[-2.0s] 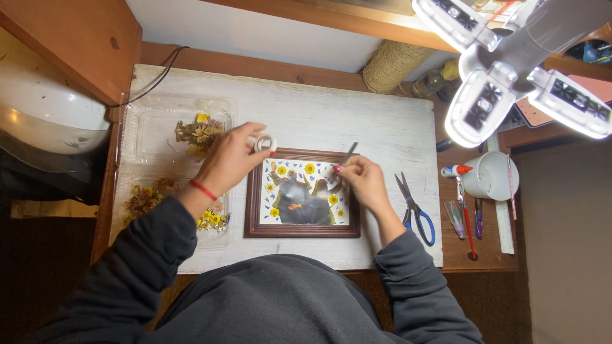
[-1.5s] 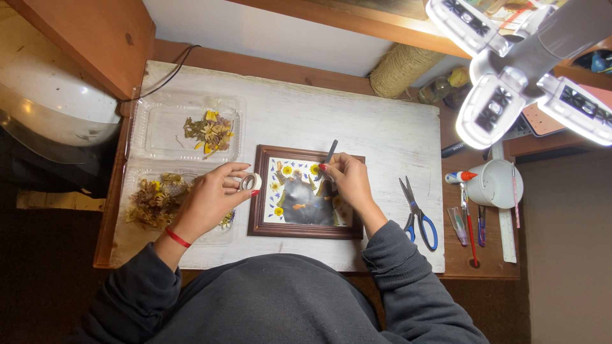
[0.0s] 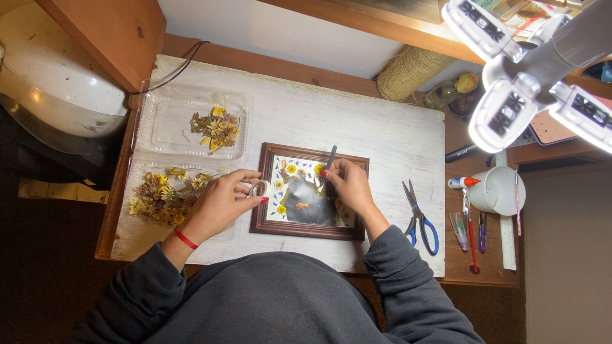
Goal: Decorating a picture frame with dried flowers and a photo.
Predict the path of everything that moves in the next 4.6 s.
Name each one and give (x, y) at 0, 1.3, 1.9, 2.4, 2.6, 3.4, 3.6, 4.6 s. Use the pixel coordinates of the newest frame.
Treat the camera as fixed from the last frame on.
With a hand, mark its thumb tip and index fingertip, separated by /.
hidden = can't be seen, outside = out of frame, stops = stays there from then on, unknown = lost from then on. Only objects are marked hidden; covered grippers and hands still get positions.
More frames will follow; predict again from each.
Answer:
small white tape roll: (260, 190) (262, 192) (265, 193) (283, 202) (284, 201) (281, 194) (284, 192) (295, 206)
metal tweezers: (328, 165) (324, 168) (333, 165) (384, 157) (381, 158) (384, 169) stops
blue-handled scissors: (418, 216) (418, 216) (418, 216) (418, 216) (418, 216) (418, 216) (435, 231) (436, 257)
left hand: (261, 199)/(258, 175) (265, 203)/(264, 179) (271, 204)/(274, 182) (278, 216)/(290, 193) (280, 216)/(291, 192) (279, 208)/(287, 185) (278, 205)/(287, 182) (288, 220)/(300, 196)
right hand: (325, 173)/(327, 173) (322, 175)/(324, 171) (332, 174)/(333, 173) (383, 161)/(387, 164) (382, 164)/(385, 166) (401, 215)/(407, 210) (409, 241)/(418, 228) (409, 246)/(418, 216)

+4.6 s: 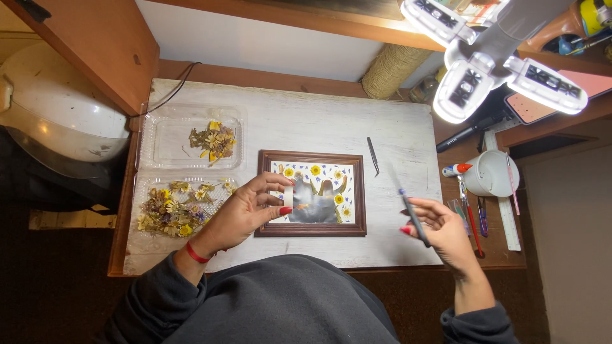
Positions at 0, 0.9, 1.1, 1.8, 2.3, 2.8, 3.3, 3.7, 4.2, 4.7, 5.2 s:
small white tape roll: (289, 197) (306, 211) (308, 213) (308, 213) (307, 212) (308, 211) (308, 210) (309, 205) (290, 131) hidden hidden
blue-handled scissors: (409, 208) (366, 213) (361, 214) (356, 213) (355, 213) (355, 212) (354, 211) (355, 210) (418, 181) (415, 197) (413, 197)
left hand: (284, 211)/(293, 187) (295, 223)/(312, 200) (300, 225)/(315, 203) (301, 225)/(316, 204) (299, 224)/(315, 202) (298, 223)/(315, 201) (298, 222)/(316, 200) (299, 217)/(316, 193) (287, 142)/(295, 123) (280, 123)/(292, 112) (293, 127)/(300, 115)
right hand: (405, 228)/(411, 200) (386, 234)/(375, 203) (383, 234)/(371, 204) (379, 233)/(367, 205) (381, 236)/(366, 203) (378, 235)/(366, 202) (379, 235)/(367, 203) (378, 233)/(367, 202) (409, 206)/(422, 184) (406, 220)/(427, 201) (408, 222)/(424, 202)

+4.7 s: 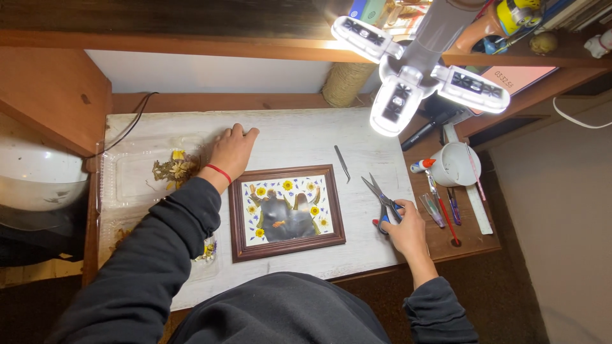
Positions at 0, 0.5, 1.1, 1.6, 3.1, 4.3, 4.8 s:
blue-handled scissors: (385, 202) (382, 202) (387, 248) stops
left hand: (244, 145)/(255, 132) (255, 149)/(261, 135) (260, 235)/(272, 210) (265, 243)/(278, 217) (223, 215)/(282, 231) (219, 223)/(271, 223) (278, 304)/(280, 223)
right hand: (382, 224)/(399, 202) (383, 225)/(396, 204) (291, 215)/(274, 213) (294, 221)/(278, 222) (292, 246)/(296, 226) (284, 243)/(291, 217) (301, 226)/(310, 213)

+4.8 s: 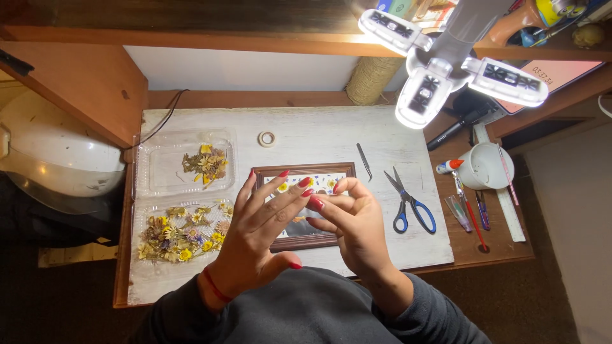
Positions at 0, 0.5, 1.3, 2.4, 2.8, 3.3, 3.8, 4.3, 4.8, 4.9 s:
metal tweezers: (364, 161) (364, 161) (364, 161) (364, 161) (364, 161) (364, 161) (361, 157) (329, 164) (313, 172) (312, 172)
left hand: (302, 265)/(305, 195) (287, 253)/(305, 191) (274, 257)/(301, 192) (242, 222)/(299, 192) (233, 206)/(287, 193) (238, 203)/(273, 189) (264, 210)/(277, 190) (305, 247)/(300, 203) (308, 252)/(302, 208) (307, 252)/(301, 208)
right hand: (324, 201)/(332, 189) (326, 200)/(328, 180) (318, 197)/(320, 182) (318, 190)/(329, 178) (379, 154)/(393, 154) (380, 164)/(386, 160) (369, 172)/(373, 174) (334, 184)/(335, 181) (316, 187)/(323, 190) (317, 188)/(324, 191)

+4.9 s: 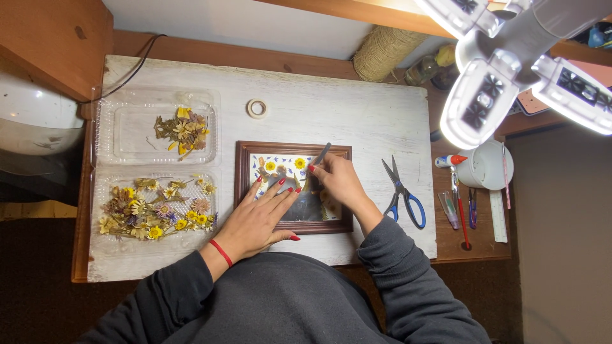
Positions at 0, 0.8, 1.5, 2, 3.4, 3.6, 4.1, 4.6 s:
metal tweezers: (318, 161) (340, 120) (333, 144) (320, 161) (319, 154) (313, 159) (311, 162) (315, 157)
small pointed dried leaf: (297, 182) (315, 135) stops
small piece of tape: hidden hidden (279, 163) (287, 166) stops
left hand: (298, 239)/(295, 190) (267, 205)/(274, 170) (209, 164)/(273, 160) (215, 176)/(280, 164) (238, 180)/(281, 166) (234, 177)/(284, 166) stops
right hand: (313, 168)/(320, 171) (335, 126)/(336, 133) (324, 150)/(326, 145) (314, 163)/(315, 157) (319, 156)/(316, 151) (312, 159)/(311, 152) (313, 159)/(310, 155) (305, 162)/(304, 157)

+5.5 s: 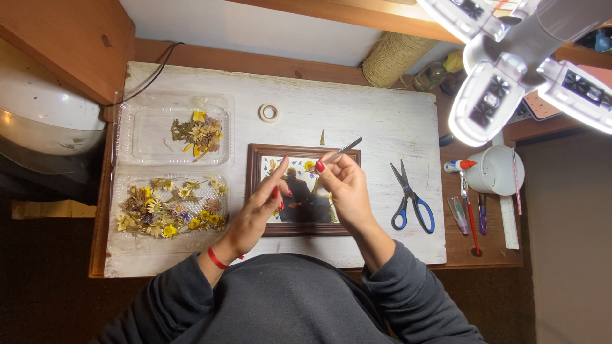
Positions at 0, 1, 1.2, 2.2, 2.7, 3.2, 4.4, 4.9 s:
metal tweezers: (337, 156) (313, 162) (312, 161) (312, 163) (312, 164) (315, 169) (317, 164) (345, 120)
small piece of tape: (312, 175) (310, 187) (310, 186) (310, 187) (309, 187) (309, 187) (310, 185) hidden
left hand: (280, 192)/(287, 160) (302, 219)/(301, 194) (302, 219)/(301, 192) (305, 221)/(304, 191) (307, 226)/(303, 190) stops
right hand: (319, 166)/(319, 163) (313, 177)/(316, 172) (313, 177)/(316, 171) (313, 177)/(313, 170) (313, 178)/(314, 172) (313, 179)/(313, 173) (314, 174)/(313, 168) (338, 130)/(344, 132)

